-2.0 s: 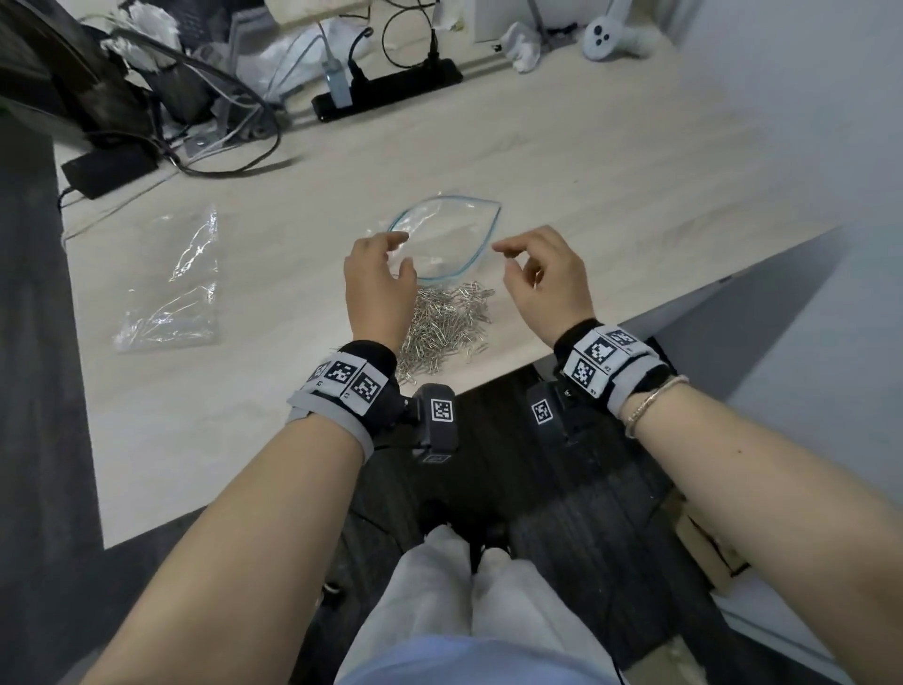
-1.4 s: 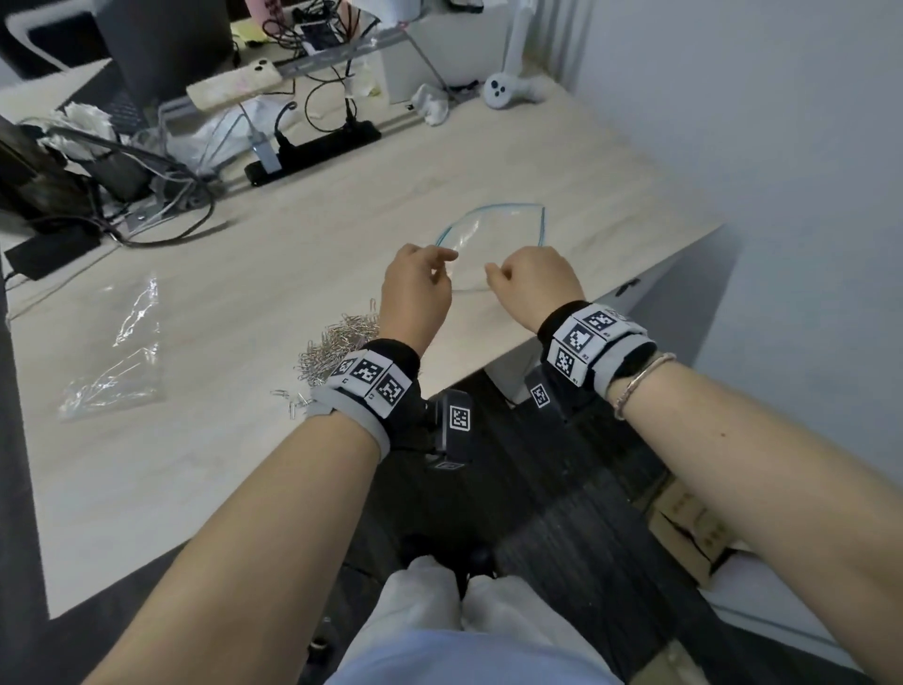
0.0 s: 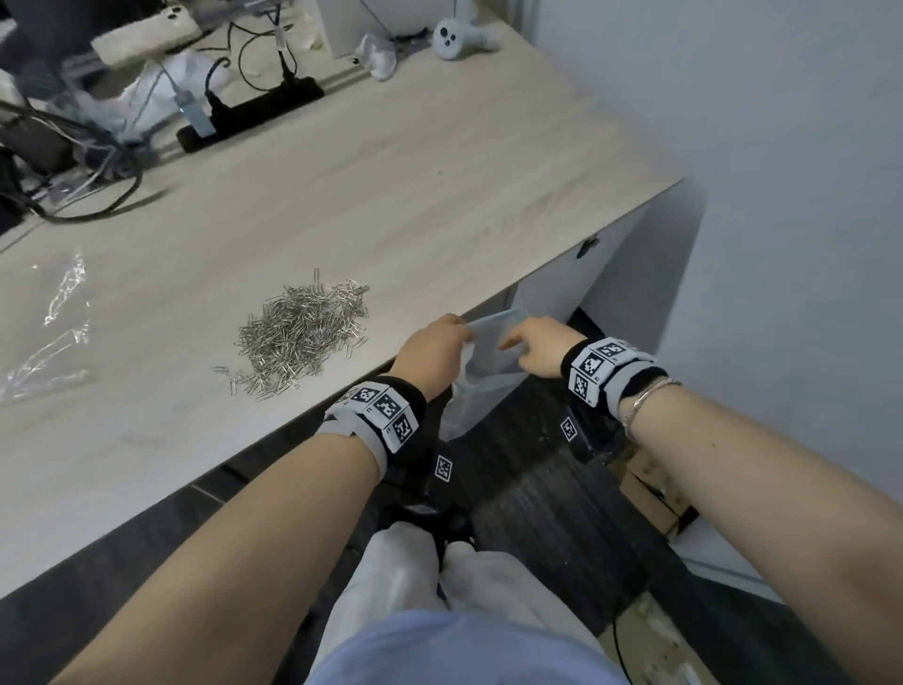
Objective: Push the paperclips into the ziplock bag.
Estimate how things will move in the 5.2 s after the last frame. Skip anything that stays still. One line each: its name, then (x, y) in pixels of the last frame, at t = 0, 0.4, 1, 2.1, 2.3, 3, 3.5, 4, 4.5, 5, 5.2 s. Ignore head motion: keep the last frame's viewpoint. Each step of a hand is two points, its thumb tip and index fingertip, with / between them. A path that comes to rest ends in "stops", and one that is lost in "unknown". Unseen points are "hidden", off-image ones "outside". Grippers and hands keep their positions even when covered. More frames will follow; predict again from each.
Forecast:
clear ziplock bag with blue seal: (484, 367) (432, 393) (376, 431) (376, 425) (377, 430) (383, 430) (373, 435) (374, 434) (371, 442) (364, 442) (363, 445)
left hand: (454, 348)/(476, 336) (390, 384)/(404, 362) (342, 410)/(350, 405) (361, 424)/(341, 402) (360, 416)/(328, 403) (367, 408)/(351, 402) (358, 408)/(331, 398) (357, 407)/(336, 395) (349, 415)/(338, 404) (341, 421)/(320, 407) (342, 422)/(328, 407)
right hand: (529, 354)/(498, 345) (466, 372)/(441, 373) (369, 331)/(359, 334) (383, 358)/(360, 323) (372, 376)/(349, 341) (370, 410)/(344, 390) (357, 379)/(337, 351) (370, 377)/(345, 354) (362, 413)/(333, 393) (344, 391)/(316, 367) (354, 413)/(322, 393)

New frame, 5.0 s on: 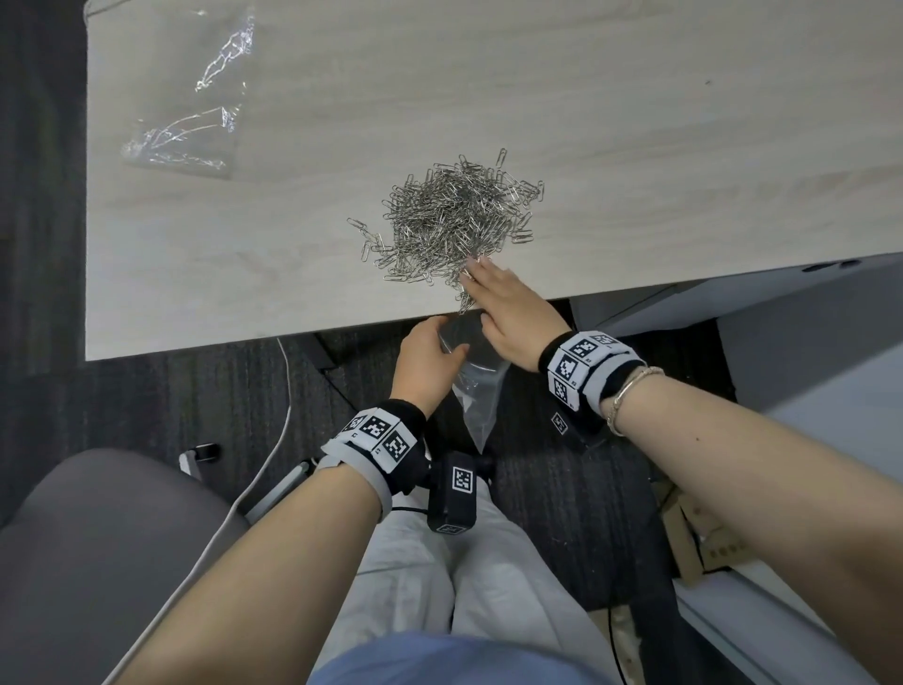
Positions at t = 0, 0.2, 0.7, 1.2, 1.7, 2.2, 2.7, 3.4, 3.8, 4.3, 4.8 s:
clear ziplock bag with blue seal: (478, 376) (476, 379) (467, 376) (467, 375) (470, 378) (472, 371) (475, 375) (484, 374) (489, 388) (482, 363) (489, 351)
left hand: (465, 343)/(446, 315) (466, 344)/(454, 319) (454, 346)/(433, 318) (452, 347)/(435, 318) (455, 345)/(440, 321) (457, 346)/(443, 320) (446, 361)/(446, 322) (451, 380)/(458, 334) (464, 400)/(463, 393) (476, 371)/(456, 354) (504, 352)/(481, 339)
right hand: (483, 313)/(464, 271) (485, 343)/(459, 303) (465, 309)/(441, 268) (480, 320)/(455, 283) (478, 346)/(456, 307) (474, 319)/(461, 271) (514, 348)/(478, 333) (512, 370)/(501, 370) (513, 361)/(498, 365) (523, 330)/(496, 326) (529, 234)/(527, 195)

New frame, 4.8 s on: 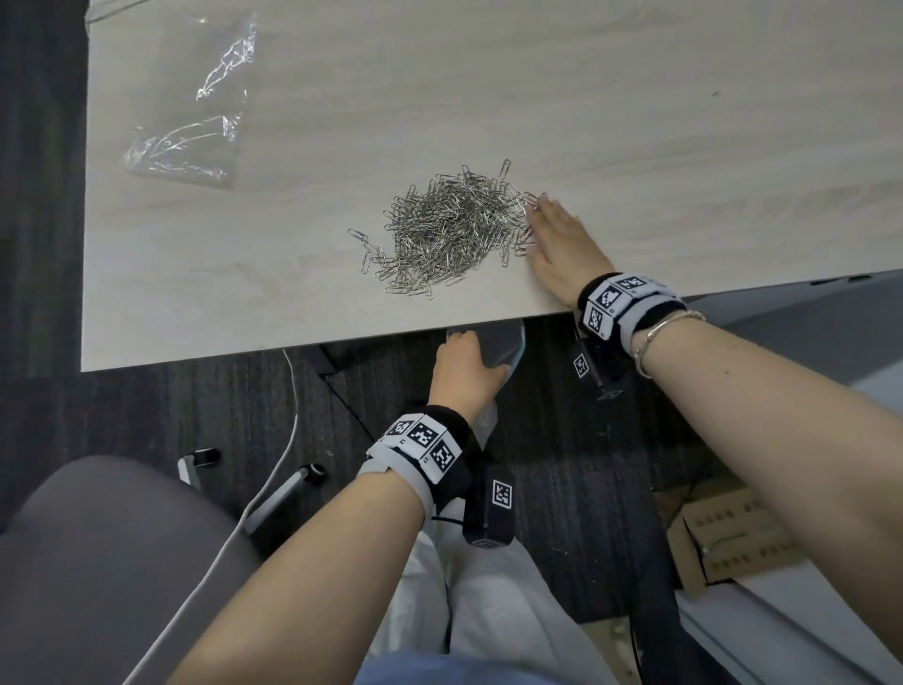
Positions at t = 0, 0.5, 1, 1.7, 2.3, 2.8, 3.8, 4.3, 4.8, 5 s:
clear ziplock bag with blue seal: (491, 364) (498, 359) (495, 361) (480, 365) (478, 365) (462, 370) (456, 368) (450, 372) (447, 367) (442, 369)
left hand: (506, 366)/(483, 352) (517, 363)/(493, 339) (521, 361)/(497, 332) (505, 357)/(479, 333) (503, 359)/(489, 351) (482, 363)/(471, 352) (476, 365)/(447, 338) (469, 362)/(453, 345) (465, 364)/(437, 337) (464, 364)/(445, 345)
right hand: (532, 247)/(531, 207) (532, 269)/(523, 221) (513, 309)/(499, 266) (498, 298)/(477, 257) (503, 324)/(475, 289) (485, 356)/(454, 321) (481, 327)/(459, 280) (471, 367)/(438, 331) (465, 309)/(449, 263) (461, 349)/(436, 306)

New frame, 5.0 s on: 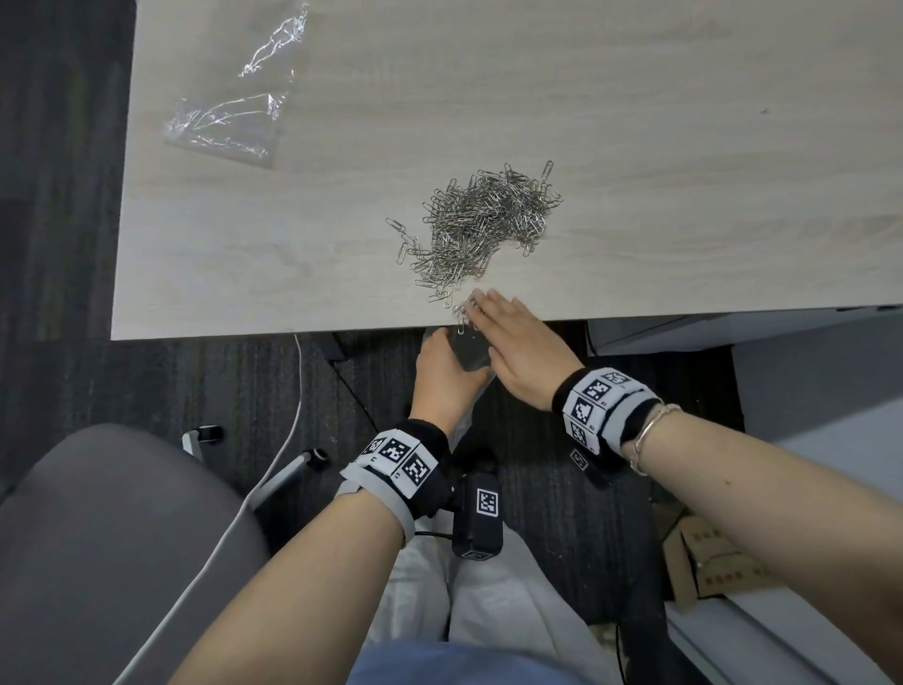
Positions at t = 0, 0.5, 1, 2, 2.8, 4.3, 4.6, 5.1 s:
clear ziplock bag with blue seal: (471, 366) (460, 366) (453, 367) (460, 370) (440, 365) (423, 369) (439, 364) (429, 367)
left hand: (493, 362)/(476, 342) (480, 361)/(456, 336) (473, 360)/(457, 344) (480, 361)/(463, 345) (455, 359)/(430, 331) (440, 357)/(430, 347) (457, 360)/(433, 336) (449, 357)/(430, 340)
right hand: (491, 347)/(470, 302) (481, 313)/(457, 267) (473, 360)/(442, 324) (491, 360)/(454, 330) (456, 292)/(432, 249) (444, 346)/(398, 319) (482, 315)/(451, 267) (450, 343)/(421, 307)

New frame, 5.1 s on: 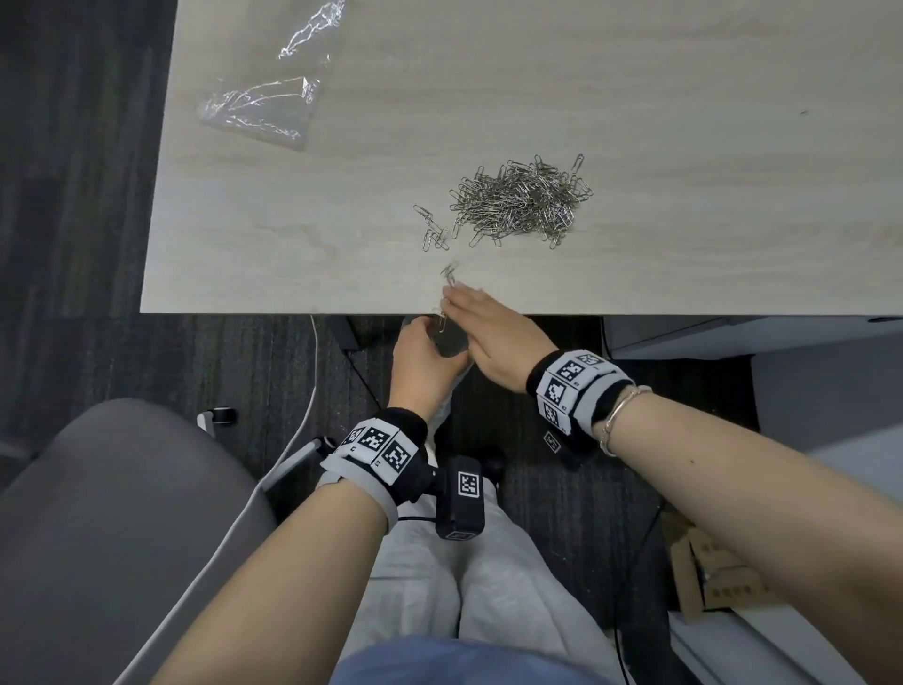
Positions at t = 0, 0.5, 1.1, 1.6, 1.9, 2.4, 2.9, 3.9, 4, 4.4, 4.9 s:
clear ziplock bag with blue seal: (450, 354) (455, 353) (446, 353) (444, 350) (452, 352) (457, 351) (446, 354) (506, 355) (514, 354) (524, 353) (523, 352)
left hand: (471, 346)/(452, 328) (477, 354)/(455, 330) (467, 353)/(438, 325) (464, 354)/(427, 321) (475, 355)/(434, 321) (476, 353)/(438, 321) (461, 348)/(441, 326) (533, 365)/(496, 325) (543, 365)/(503, 325) stops
right hand: (472, 332)/(445, 295) (486, 311)/(448, 270) (465, 297)/(432, 253) (437, 290)/(428, 246) (462, 321)/(441, 288) (469, 297)/(465, 253) (458, 345)/(430, 317) (573, 262)/(548, 223) (577, 239)/(563, 196) (552, 283)/(544, 236) (564, 277)/(562, 232)

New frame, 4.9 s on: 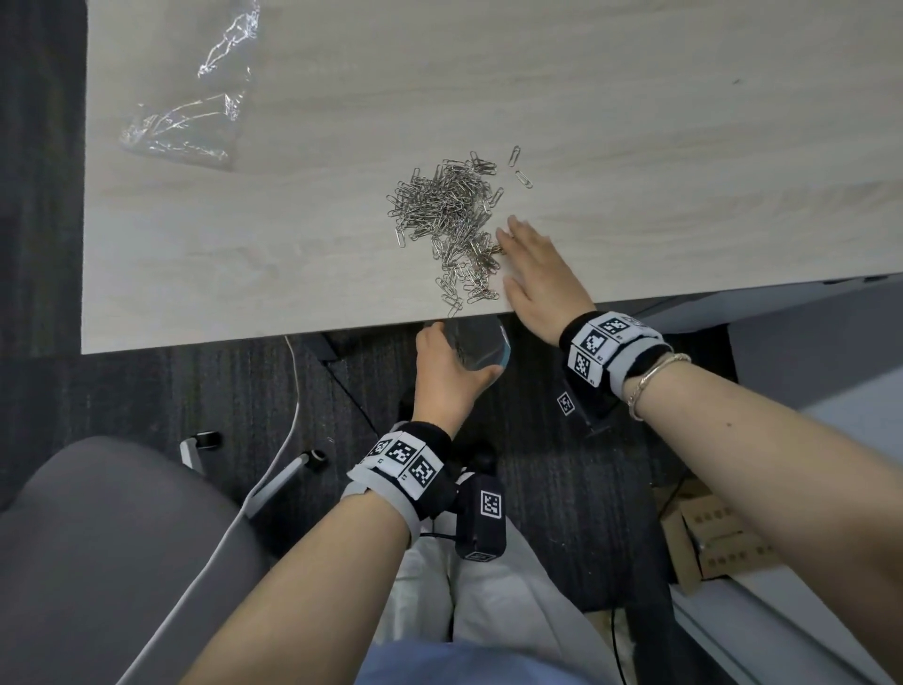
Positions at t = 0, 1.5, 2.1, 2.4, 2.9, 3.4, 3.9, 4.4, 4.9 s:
clear ziplock bag with blue seal: (477, 353) (462, 351) (455, 353) (451, 352) (432, 353) (449, 348) stops
pile of silver paperclips: (450, 217) (444, 218) (443, 218) (439, 212) (441, 208) (440, 204) (440, 210) (414, 242) (416, 255)
left hand: (502, 365)/(459, 326) (489, 354)/(461, 329) (478, 359)/(443, 327) (476, 357)/(450, 335) (462, 354)/(428, 334) (472, 357)/(440, 335) (472, 355)/(436, 330) (471, 352)/(437, 332) (464, 356)/(429, 331)
right hand: (508, 274)/(502, 228) (492, 363)/(468, 303) (490, 332)/(466, 273) (474, 352)/(453, 305) (433, 319)/(418, 286) (458, 280)/(444, 248) (462, 172)/(479, 137) (421, 263)/(419, 223) (386, 206)/(387, 170)

